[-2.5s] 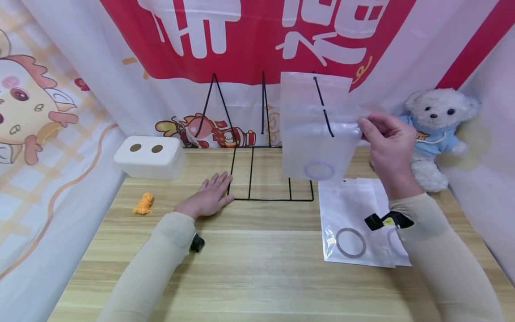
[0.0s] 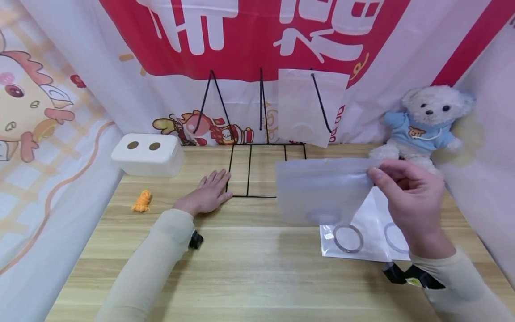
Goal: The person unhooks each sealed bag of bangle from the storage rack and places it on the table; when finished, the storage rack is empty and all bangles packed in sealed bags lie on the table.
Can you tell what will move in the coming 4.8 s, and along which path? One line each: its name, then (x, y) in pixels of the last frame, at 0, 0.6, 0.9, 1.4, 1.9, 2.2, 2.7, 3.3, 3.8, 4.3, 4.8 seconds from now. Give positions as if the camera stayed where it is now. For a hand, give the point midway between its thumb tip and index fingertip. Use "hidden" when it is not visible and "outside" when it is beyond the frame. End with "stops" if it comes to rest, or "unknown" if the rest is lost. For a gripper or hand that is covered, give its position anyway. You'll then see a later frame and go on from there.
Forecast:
sealed bag with purple bangle: (322, 191) (315, 218) (311, 230) (312, 216) (305, 214) (304, 214) stops
right hand: (369, 169) (363, 200) (356, 205) (348, 188) (334, 176) (329, 175) (325, 174) (322, 173) (322, 174) (326, 172) (332, 156)

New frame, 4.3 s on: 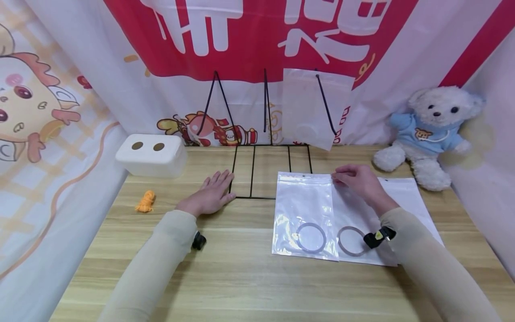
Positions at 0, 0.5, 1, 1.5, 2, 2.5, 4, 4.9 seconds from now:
sealed bag with white bangle: (315, 108) (315, 108) (315, 108) (315, 108) (315, 108) (316, 107) (318, 128) (326, 146)
right hand: (330, 173) (336, 157) (355, 122) (352, 94) (344, 82) (340, 84) (350, 96) (362, 111)

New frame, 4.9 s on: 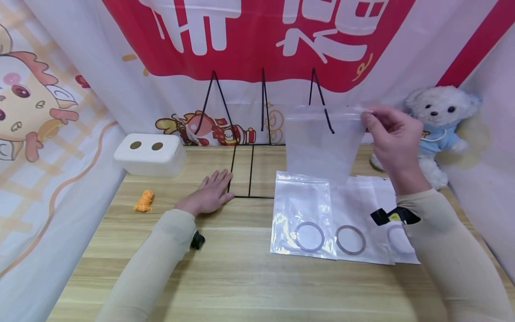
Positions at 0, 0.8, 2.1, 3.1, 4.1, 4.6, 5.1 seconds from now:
sealed bag with white bangle: (323, 145) (326, 157) (322, 179) (286, 212) (257, 216) (262, 208) (263, 205)
right hand: (359, 110) (366, 125) (368, 149) (330, 187) (291, 185) (290, 168) (287, 168)

